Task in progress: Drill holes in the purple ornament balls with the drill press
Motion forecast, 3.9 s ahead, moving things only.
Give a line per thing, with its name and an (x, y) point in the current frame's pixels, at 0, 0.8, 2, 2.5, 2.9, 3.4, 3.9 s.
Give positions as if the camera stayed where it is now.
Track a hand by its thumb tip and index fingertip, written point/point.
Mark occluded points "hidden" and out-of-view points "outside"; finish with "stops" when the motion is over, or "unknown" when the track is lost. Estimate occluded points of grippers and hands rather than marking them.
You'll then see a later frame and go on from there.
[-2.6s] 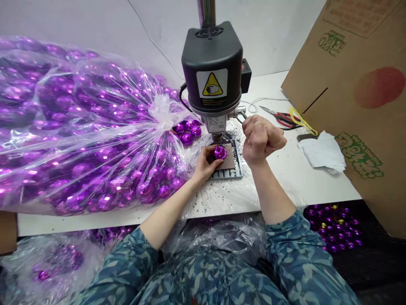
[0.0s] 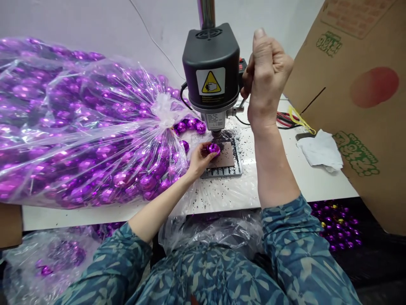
shiny purple ornament ball: (214, 149) (218, 150) (218, 150) (216, 224) hidden hidden hidden
shiny purple ornament ball: (185, 147) (185, 147) (185, 147) (185, 147) (190, 145) (196, 142) (211, 149)
drill press feed lever: (244, 100) (241, 109) (240, 110) (240, 103) (240, 102) (243, 103) (244, 105)
left hand: (216, 153)/(211, 144) (223, 157)/(216, 145) (223, 157)/(216, 145) (217, 235)/(224, 223) (185, 152)/(196, 145) (195, 144)/(197, 132) (215, 151)/(208, 144)
right hand: (268, 0)/(254, 69) (263, 69)/(255, 109) (260, 91)/(252, 123) (272, 26)/(257, 83) (272, 32)/(257, 82) (269, 44)/(257, 86) (277, 53)/(258, 88)

